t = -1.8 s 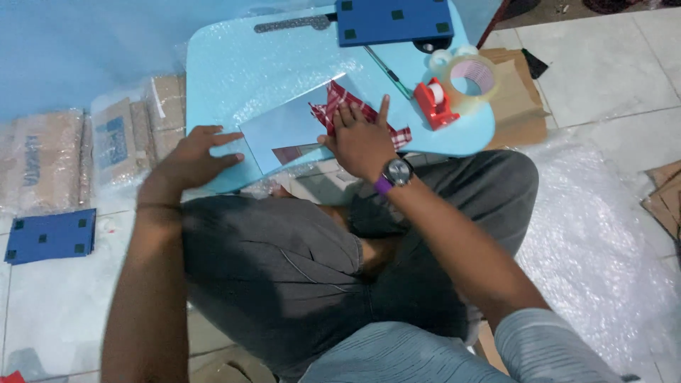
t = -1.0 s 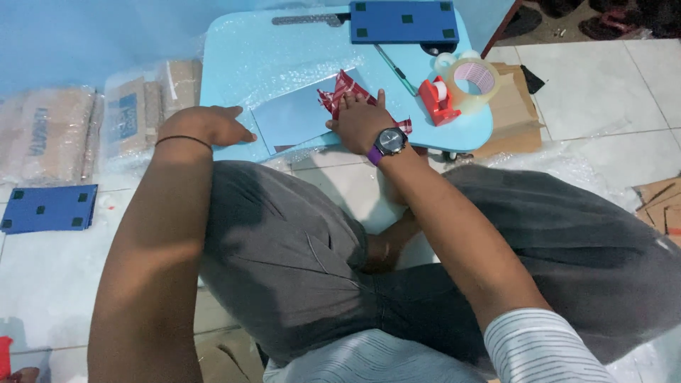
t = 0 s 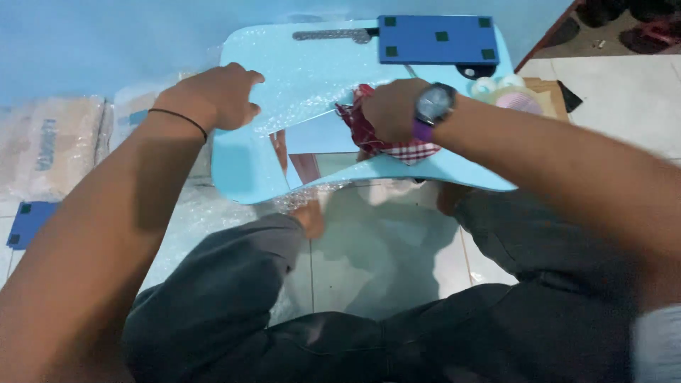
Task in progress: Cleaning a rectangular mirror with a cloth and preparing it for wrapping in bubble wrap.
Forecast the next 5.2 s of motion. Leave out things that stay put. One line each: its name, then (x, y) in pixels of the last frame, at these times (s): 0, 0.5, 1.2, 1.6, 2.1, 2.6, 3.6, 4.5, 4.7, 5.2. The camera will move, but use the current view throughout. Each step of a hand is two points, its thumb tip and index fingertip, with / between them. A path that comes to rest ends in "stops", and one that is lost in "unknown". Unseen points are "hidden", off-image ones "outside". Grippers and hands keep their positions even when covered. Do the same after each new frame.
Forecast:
red and white checked cloth: (375, 128) (318, 132) (290, 135) (302, 144) (303, 157) (283, 159) (340, 136) (302, 144) (289, 156) (323, 149)
left hand: (248, 110)/(256, 78) (277, 150)/(269, 106) (279, 208)/(257, 131) (278, 204)/(258, 135) (277, 206)/(258, 137) (279, 207)/(260, 137) (281, 205)/(261, 135) (271, 203)/(262, 134) stops
right hand: (380, 132)/(388, 121) (339, 181)/(323, 151) (300, 188)/(298, 159) (306, 202)/(306, 169) (319, 217)/(308, 176) (296, 208)/(297, 185) (366, 169)/(353, 161) (333, 170)/(324, 170) (326, 183)/(314, 183) (366, 170)/(341, 169)

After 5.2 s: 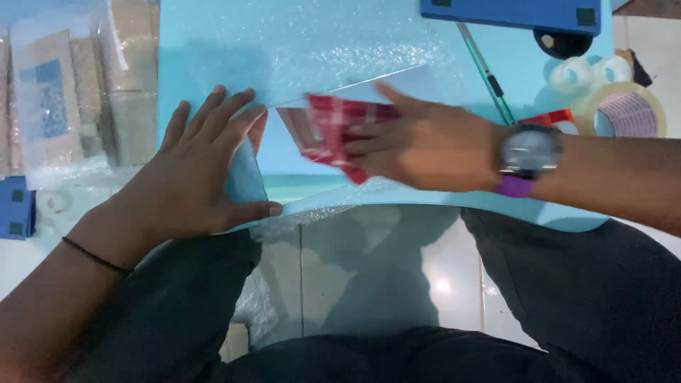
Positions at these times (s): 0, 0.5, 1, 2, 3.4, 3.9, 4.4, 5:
red and white checked cloth: (340, 133) (420, 107) (372, 132) (383, 112) (412, 100) (425, 98) (424, 118) (426, 73)
right hand: (399, 165)/(365, 164) (455, 150)/(435, 141) (414, 173)/(395, 171) (409, 158)/(401, 157) (448, 136)/(434, 136) (473, 133)/(473, 140) (463, 155)/(459, 150) (443, 93)/(433, 83)

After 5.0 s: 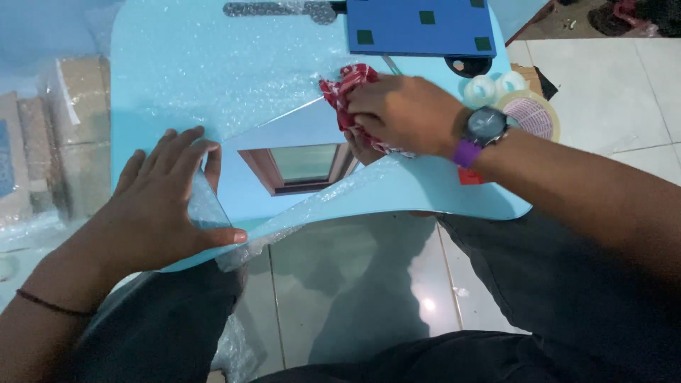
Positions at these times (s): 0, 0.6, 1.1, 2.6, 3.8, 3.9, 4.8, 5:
red and white checked cloth: (351, 101) (371, 82) (357, 64) (337, 161) (324, 113) (342, 106) (391, 172) (356, 96)
left hand: (239, 239)/(209, 146) (233, 244)/(213, 144) (332, 172)/(314, 36) (303, 218)/(287, 136) (268, 228)/(240, 136) (268, 227)/(242, 138) (261, 236)/(238, 139) (258, 235)/(238, 138)
right hand: (367, 116)/(358, 108) (378, 57)/(380, 50) (422, 41)/(402, 31) (355, 180)/(324, 147) (336, 141)/(317, 119) (358, 129)/(339, 109) (408, 177)/(393, 168) (380, 104)/(356, 95)

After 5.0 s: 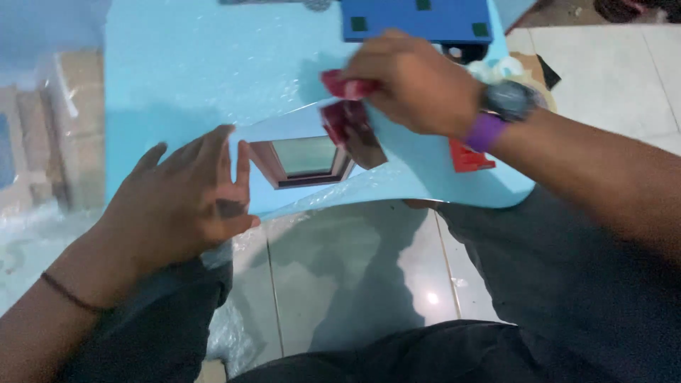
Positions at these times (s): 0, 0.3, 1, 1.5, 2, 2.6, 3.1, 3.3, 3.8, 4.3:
red and white checked cloth: (349, 85) (345, 137) (333, 121) (339, 95) (343, 181) (324, 166) (308, 117) (307, 148) (297, 101) (309, 182)
left hand: (248, 227)/(227, 128) (246, 225)/(223, 120) (248, 226)/(221, 126) (250, 228)/(223, 128) (251, 232)/(222, 126) (248, 227)/(223, 124) (243, 227)/(225, 127) (244, 230)/(222, 127) (235, 230)/(215, 123) (229, 238)/(203, 143)
right hand: (375, 94)/(350, 84) (363, 155)/(353, 144) (348, 158)/(321, 119) (366, 113)/(328, 87) (375, 211)/(339, 193) (340, 205)/(308, 174) (337, 165)/(294, 111) (332, 180)/(295, 153) (333, 150)/(285, 99) (345, 210)/(299, 198)

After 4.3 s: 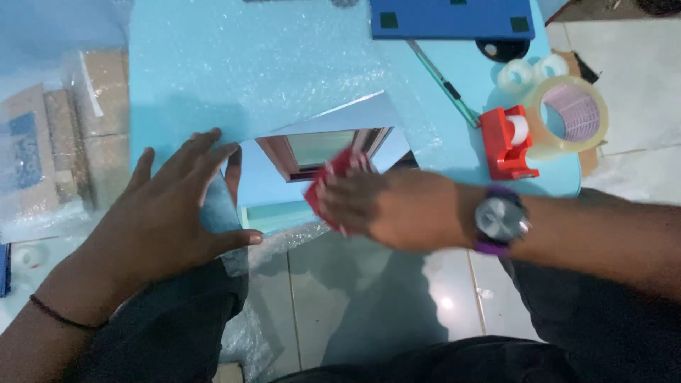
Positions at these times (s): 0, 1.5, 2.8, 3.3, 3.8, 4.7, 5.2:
red and white checked cloth: (336, 188) (309, 206) (258, 141) (222, 168) (239, 178) (281, 258) (314, 138)
left hand: (254, 245)/(228, 149) (249, 247)/(211, 152) (243, 256)/(208, 154) (247, 254)/(211, 148) (247, 251)/(204, 156) (246, 258)/(206, 149) (217, 209)/(199, 148)
right hand: (372, 217)/(326, 205) (350, 226)/(297, 225) (271, 185)/(235, 153) (267, 190)/(219, 172) (267, 219)/(227, 200) (311, 253)/(273, 254) (332, 182)/(295, 148)

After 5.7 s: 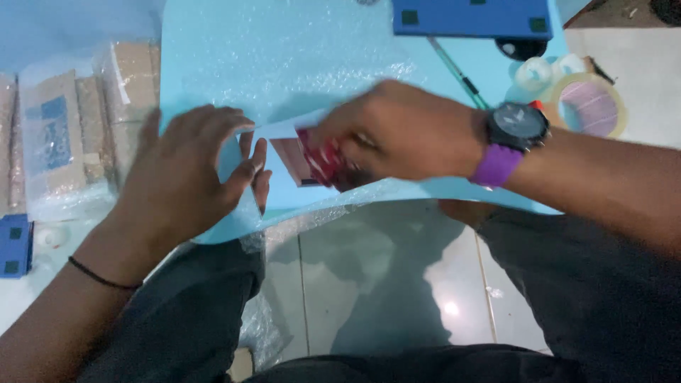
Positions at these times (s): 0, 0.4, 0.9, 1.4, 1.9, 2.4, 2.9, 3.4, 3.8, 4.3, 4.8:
red and white checked cloth: (319, 147) (301, 117) (342, 108) (410, 101) (446, 147) (384, 100) (248, 148) (264, 229) (249, 160) (241, 154) (259, 173)
left hand: (257, 164)/(244, 125) (216, 152)/(222, 144) (217, 162)/(223, 155) (218, 166)/(223, 158) (220, 170)/(221, 160) (213, 155)/(213, 131) (217, 163)/(215, 116) (218, 164)/(214, 121) (216, 163)/(213, 118) stops
right hand: (354, 144)/(324, 146) (326, 148)/(307, 133) (375, 135)/(341, 116) (438, 126)/(406, 104) (473, 186)/(443, 160) (413, 124)/(384, 108) (257, 177)/(239, 162) (291, 235)/(252, 238) (275, 193)/(237, 173) (284, 168)/(230, 157) (288, 205)/(247, 188)

